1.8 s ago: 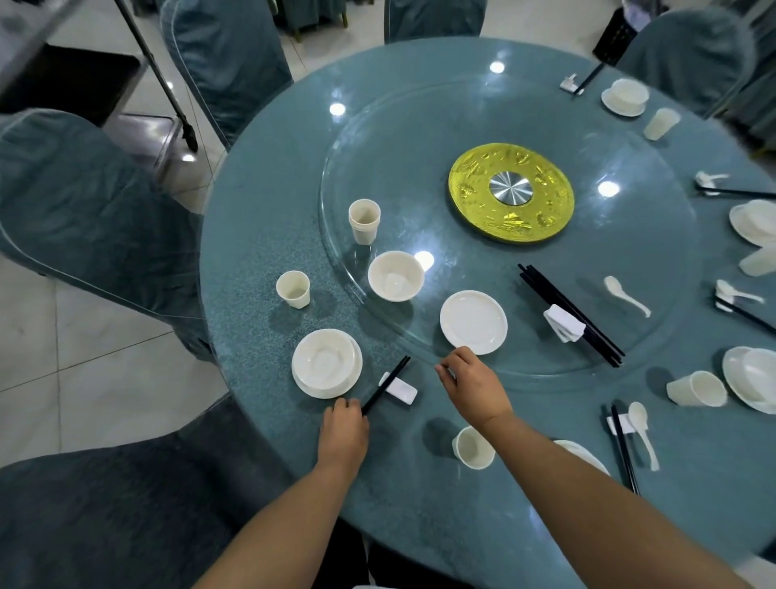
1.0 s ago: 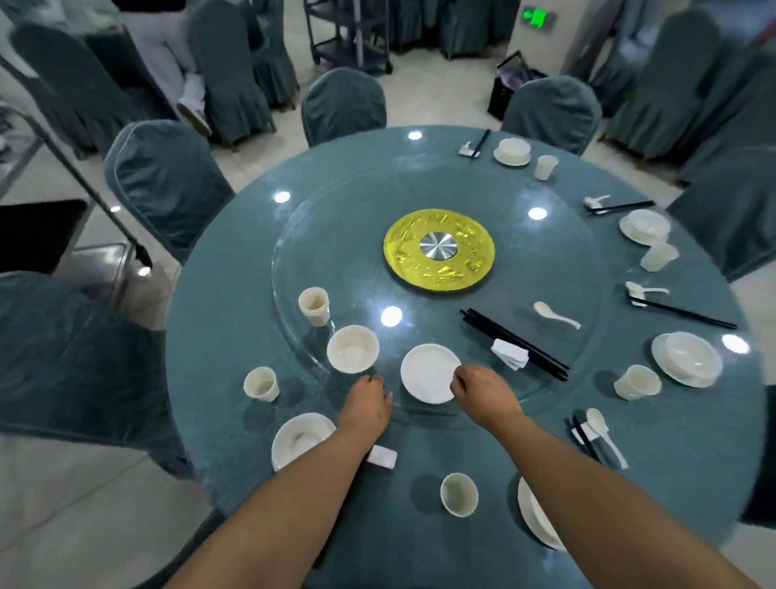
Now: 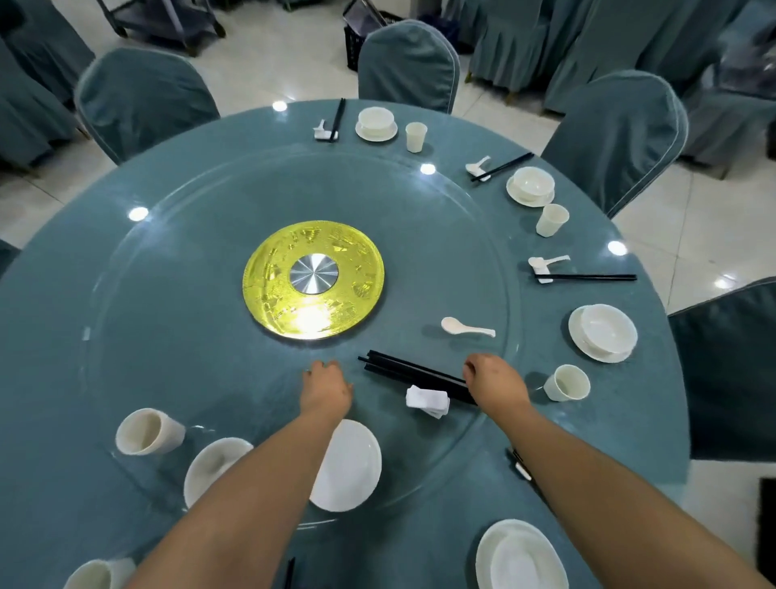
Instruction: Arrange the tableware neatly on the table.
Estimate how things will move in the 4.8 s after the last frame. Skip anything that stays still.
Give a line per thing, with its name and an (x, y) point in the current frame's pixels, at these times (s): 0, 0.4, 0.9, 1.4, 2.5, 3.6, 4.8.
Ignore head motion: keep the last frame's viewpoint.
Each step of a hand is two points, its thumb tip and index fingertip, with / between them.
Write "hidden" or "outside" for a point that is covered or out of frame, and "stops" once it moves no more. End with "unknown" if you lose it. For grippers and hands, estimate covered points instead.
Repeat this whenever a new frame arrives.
white ceramic spoon: (464, 328) (461, 325) (455, 334) (450, 331) (321, 505) outside outside
left hand: (349, 381)/(334, 369) (354, 384)/(339, 349) (345, 392)/(330, 352) (336, 392)/(324, 351) (219, 505)/(229, 506) outside outside
right hand: (472, 365)/(476, 375) (478, 330)/(477, 329) (478, 340)/(478, 342) (466, 338)/(471, 344) (316, 493)/(320, 516) outside outside

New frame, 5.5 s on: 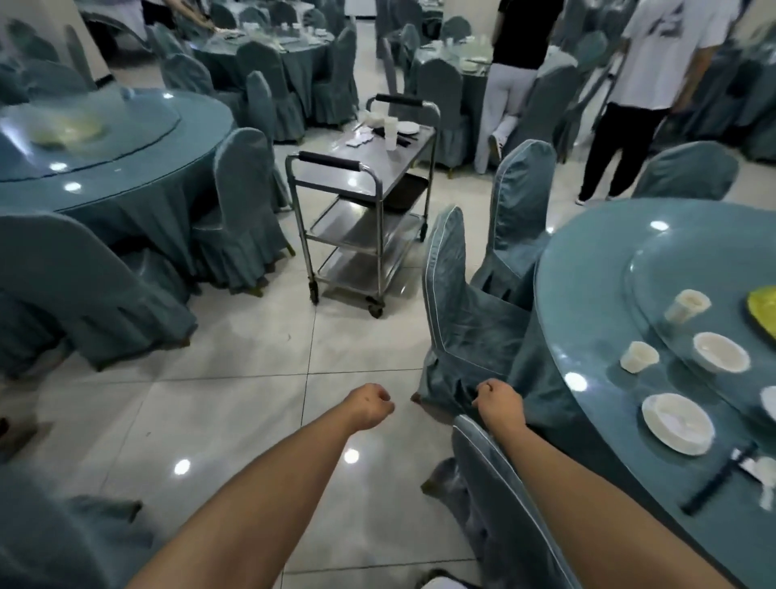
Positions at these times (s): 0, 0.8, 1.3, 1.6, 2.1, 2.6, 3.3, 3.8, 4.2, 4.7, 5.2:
small white cup: (691, 302) (691, 302) (691, 302) (691, 302) (691, 302) (691, 302) (695, 311) (694, 312) (695, 309) (689, 309) (706, 293)
small white cup: (684, 308) (684, 308) (684, 308) (684, 308) (684, 308) (684, 308) (687, 319) (684, 320) (683, 317) (677, 316) (700, 304)
small white cup: (677, 315) (677, 315) (677, 315) (677, 315) (677, 315) (677, 315) hidden hidden (675, 316) (669, 315) (699, 305)
left hand: (393, 404)/(386, 399) (409, 250)/(409, 254) (467, 220)/(469, 226) (505, 227)/(509, 232) (589, 232)/(590, 236) (676, 259)/(678, 257) (696, 298)/(714, 295) (695, 301)/(715, 297) (697, 296)/(714, 294) (693, 296)/(707, 293) (715, 274)/(727, 275)
right hand: (490, 394)/(480, 400) (461, 267)/(453, 277) (518, 249)/(508, 258) (553, 267)/(543, 276) (650, 272)/(636, 276) (716, 291)/(701, 294) (729, 310)/(714, 314) (738, 320)/(723, 322) (746, 312)/(730, 315) (742, 315)/(727, 320) (692, 285)/(712, 290)

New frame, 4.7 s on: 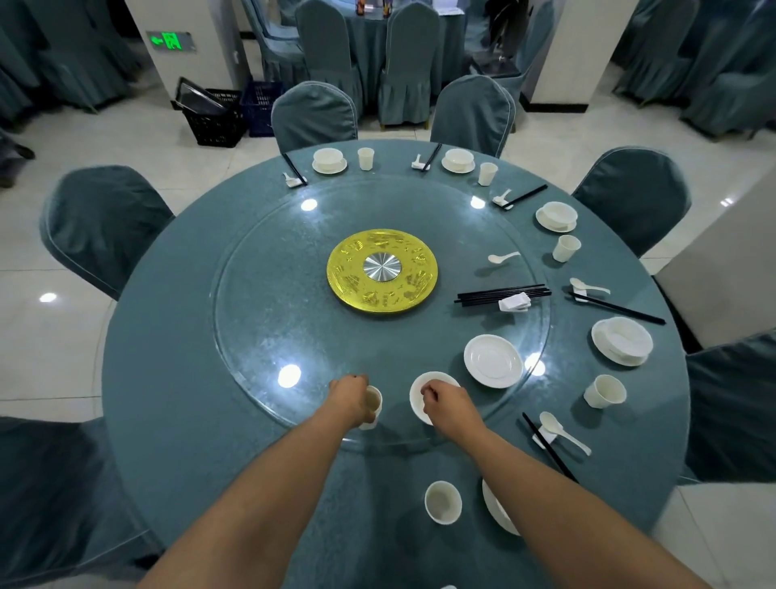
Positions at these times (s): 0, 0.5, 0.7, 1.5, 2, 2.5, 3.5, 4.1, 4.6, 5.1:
small white cup: (370, 400) (369, 389) (367, 390) (361, 394) (344, 386) (318, 397) (319, 399) (292, 401) (287, 410) (258, 427)
small white cup: (371, 412) (376, 397) (376, 399) (372, 405) (359, 400) (329, 409) (333, 408) (373, 390) (361, 390) (357, 403)
small white cup: (369, 421) (383, 403) (382, 406) (381, 414) (385, 408) (370, 405) hidden (362, 416) stops
left hand: (374, 411)/(365, 383) (377, 399)/(368, 374) (376, 394)/(368, 378) (370, 400)/(363, 383) (352, 387)/(344, 373) (328, 402)/(316, 378) (314, 383)/(311, 393) (295, 387)/(283, 375) (300, 406)/(285, 385) (272, 434)/(257, 408)
right hand: (431, 393)/(428, 404) (374, 421)/(378, 392) (372, 422)/(377, 394) (373, 432)/(375, 399) (378, 428)/(384, 387) (367, 422)/(374, 384) (313, 435)/(330, 403) (358, 409)/(376, 374) (352, 406)/(362, 376) (339, 420)/(352, 369)

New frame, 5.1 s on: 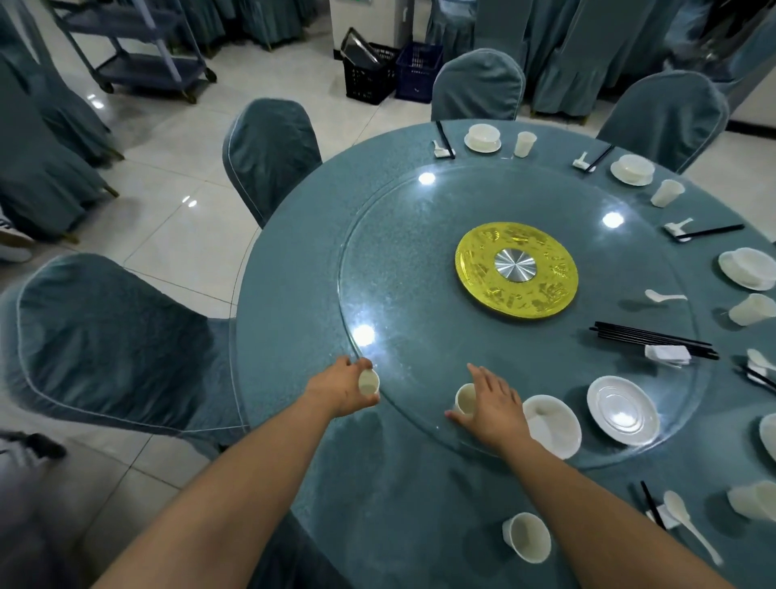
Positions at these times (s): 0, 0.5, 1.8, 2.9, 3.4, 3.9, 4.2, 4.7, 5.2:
small white cup: (366, 384) (325, 380) stops
small white cup: (467, 398) (345, 358) stops
small white plate: (623, 410) (623, 410) (623, 410) (618, 409) (624, 398) (515, 385) (411, 433) (358, 473) (357, 479)
left hand: (382, 397)/(370, 366) (324, 397)/(320, 362) (532, 378)/(522, 366) (588, 380)/(588, 387) (590, 369)/(593, 372) (476, 366)/(477, 371) (369, 427)/(370, 436) (322, 467)/(327, 468) (310, 478)/(296, 434)
right hand: (447, 409)/(471, 363) (405, 389)/(410, 368) (621, 417)/(617, 418) (647, 432)/(642, 437) (661, 422)/(651, 428) (556, 397)/(546, 402) (453, 444)/(446, 457) (396, 484)/(387, 483) (400, 437)/(413, 407)

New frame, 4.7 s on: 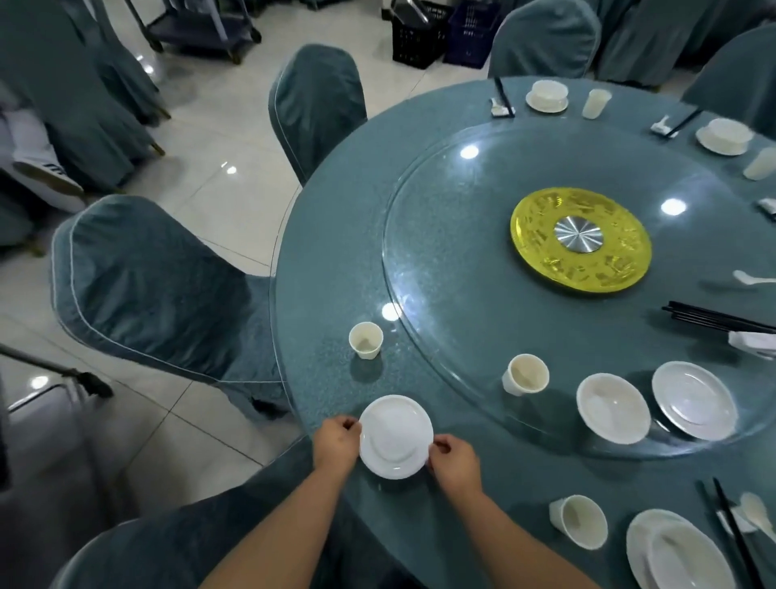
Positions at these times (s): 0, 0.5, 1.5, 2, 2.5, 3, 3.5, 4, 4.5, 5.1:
small white bowl: (612, 408) (612, 408) (612, 408) (612, 408) (477, 346) (470, 349) (475, 346) (465, 335) (398, 435) (391, 438)
left hand: (359, 426)/(364, 428) (345, 436)/(333, 392) stops
right hand: (436, 452)/(426, 449) (443, 405)/(457, 375) (433, 395)/(436, 361) (416, 381)/(421, 349) (432, 347)/(446, 322) (443, 359)/(468, 317) (448, 360)/(473, 311) (441, 356)/(462, 303) (377, 461)/(390, 395) (367, 461)/(387, 404)

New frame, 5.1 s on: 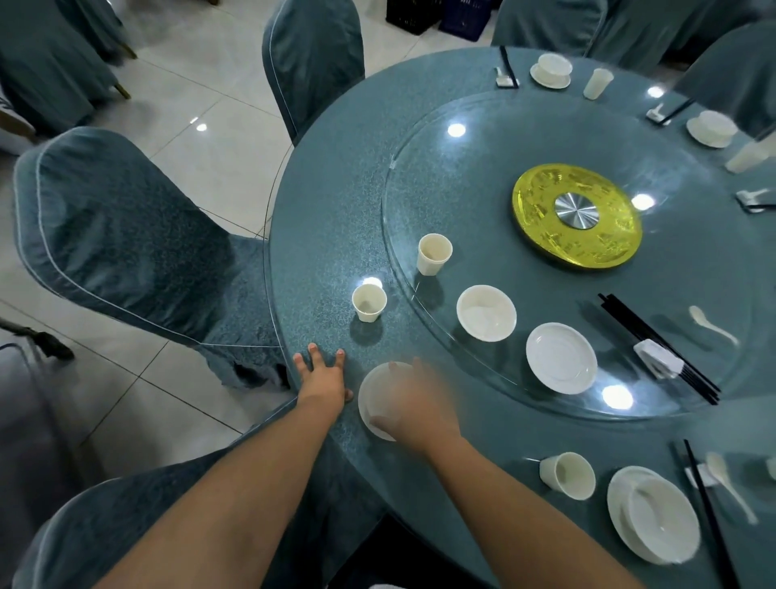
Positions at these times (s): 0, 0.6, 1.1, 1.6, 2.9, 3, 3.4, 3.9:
glass turntable with yellow center: (576, 211) (576, 211) (600, 210) (599, 214) (586, 212) stops
white chopstick rest: (660, 357) (660, 357) (660, 357) (660, 357) (525, 360) (508, 379) (497, 429) (486, 435)
left hand: (347, 392)/(338, 349) (419, 355)/(411, 361) (504, 397)/(518, 366) (485, 381)/(489, 350) (475, 354)/(477, 360) (474, 366)/(480, 376) (463, 436)/(472, 440) (456, 451)/(469, 450)
right hand: (373, 419)/(394, 364) (532, 387)/(533, 386) (609, 431)/(598, 422) (624, 403)/(617, 398) (520, 371)/(528, 371) (504, 387)/(513, 389) (489, 436)/(503, 439) (492, 445)/(481, 413)

